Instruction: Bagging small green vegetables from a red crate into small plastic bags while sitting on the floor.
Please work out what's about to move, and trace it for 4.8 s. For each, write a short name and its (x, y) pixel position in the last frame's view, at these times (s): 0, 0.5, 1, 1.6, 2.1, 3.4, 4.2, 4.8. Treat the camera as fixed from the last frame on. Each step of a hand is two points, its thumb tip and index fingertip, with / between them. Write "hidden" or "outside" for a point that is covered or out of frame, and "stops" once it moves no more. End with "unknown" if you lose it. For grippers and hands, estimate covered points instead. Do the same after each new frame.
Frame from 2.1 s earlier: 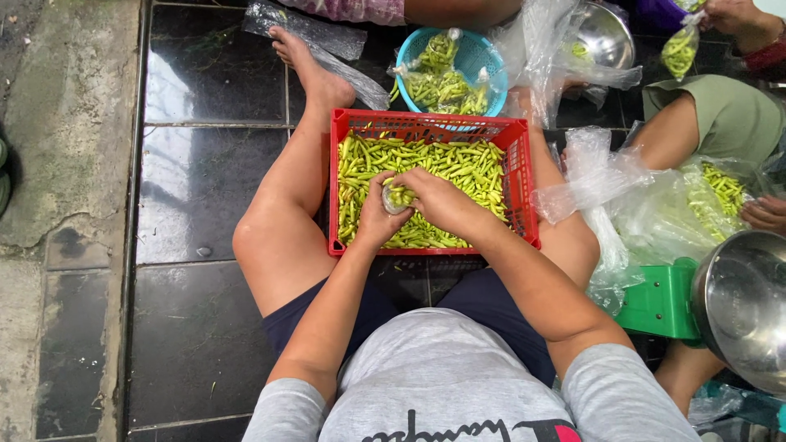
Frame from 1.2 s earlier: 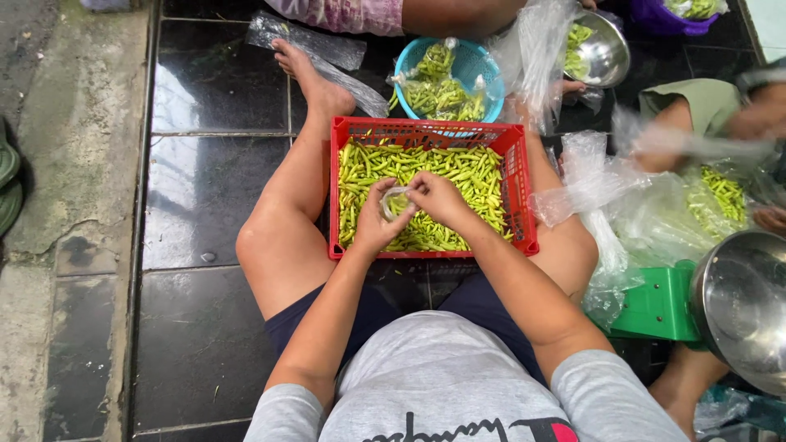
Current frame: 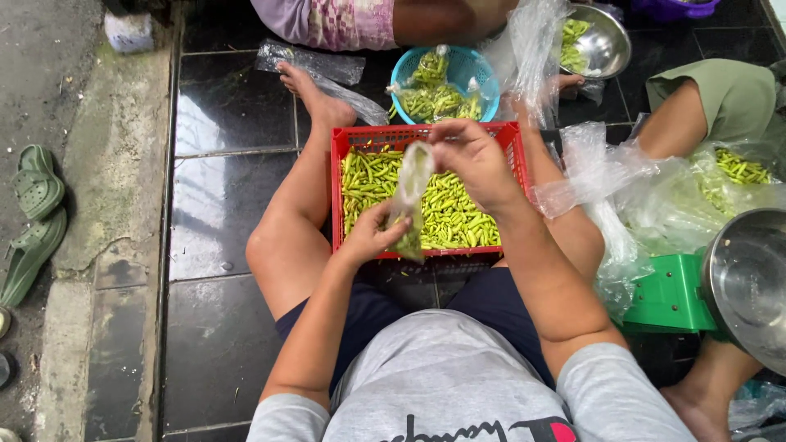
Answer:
small plastic bag of green vegetables: (409, 206) (416, 257) (422, 261) (423, 278) (424, 255) (459, 314) (435, 278) (440, 282)
left hand: (409, 225)/(408, 213) (422, 277)/(423, 257) (425, 282)/(420, 264) (425, 298)/(424, 277) (428, 290)/(424, 260) (458, 325)/(466, 293) (423, 263)/(393, 218) (427, 273)/(410, 219)
right hand: (432, 151)/(433, 127) (458, 154)/(455, 150) (457, 203)/(451, 182) (471, 247)/(461, 231) (504, 186)/(509, 160) (427, 279)/(421, 280) (432, 260)/(428, 256) (433, 272)/(433, 254)

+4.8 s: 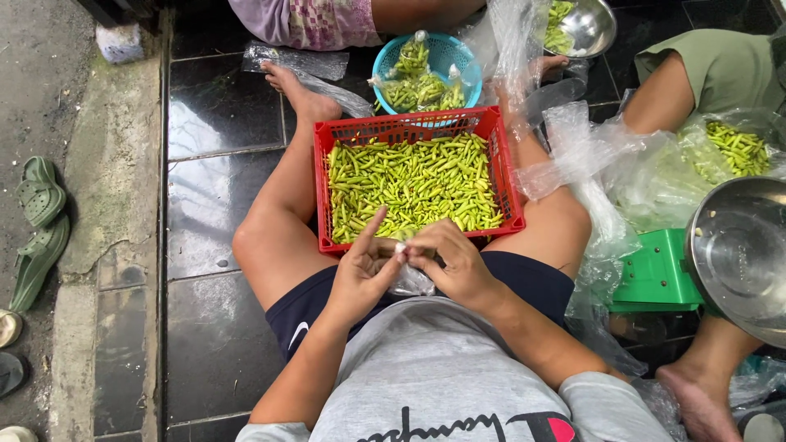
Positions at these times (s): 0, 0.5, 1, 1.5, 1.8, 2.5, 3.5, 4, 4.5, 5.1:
small plastic bag of green vegetables: (411, 268) (416, 265) (415, 267) (418, 268) (422, 262) (439, 150) (430, 93) stops
small empty clear plastic bag: (570, 167) (570, 167) (570, 167) (570, 167) (570, 167) (570, 167) (550, 174) (553, 168) (456, 194) (418, 227)
left hand: (403, 260)/(383, 208) (408, 261)/(399, 226) (405, 254)/(402, 225) (408, 254)/(407, 228) (406, 254)/(397, 229) (398, 249)/(396, 225) (421, 254)/(423, 238) (423, 253)/(424, 237) (437, 235)/(432, 225) (438, 255)/(422, 241)
right hand: (407, 258)/(405, 240) (407, 252)/(419, 254) (407, 249)/(422, 251) (418, 271)/(410, 244) (414, 283)/(406, 237) (457, 127)/(432, 134) (516, 199)/(523, 201) (513, 192)/(527, 183) (436, 233)/(443, 232) (439, 224)/(436, 218)

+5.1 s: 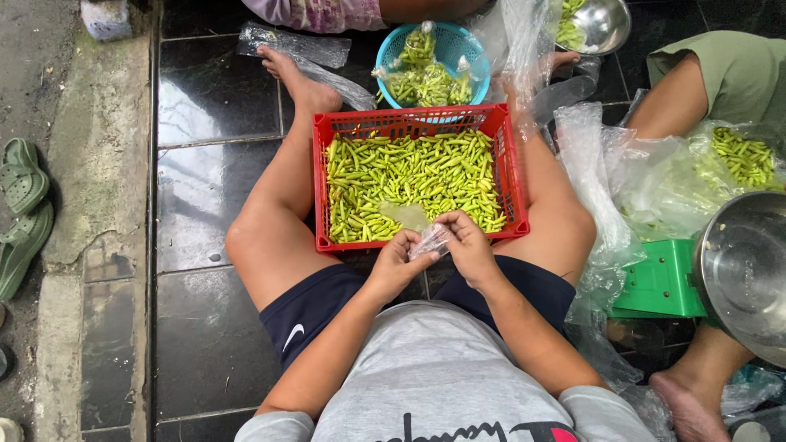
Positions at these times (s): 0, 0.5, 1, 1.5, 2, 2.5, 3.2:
small empty clear plastic bag: (418, 230) (417, 227) (424, 239) (421, 229) (427, 226) (414, 227) (344, 182)
left hand: (437, 257)/(421, 242) (408, 240)/(410, 248) (414, 246)/(408, 238) (411, 246)/(406, 239) (417, 246)/(415, 228) (414, 226)/(411, 220) (363, 187)/(335, 163)
right hand: (439, 226)/(436, 219) (428, 233)/(426, 241) (435, 234)/(438, 243) (438, 238)/(444, 223) (445, 234)/(434, 210) (425, 232)/(419, 226) (394, 285)/(382, 280)

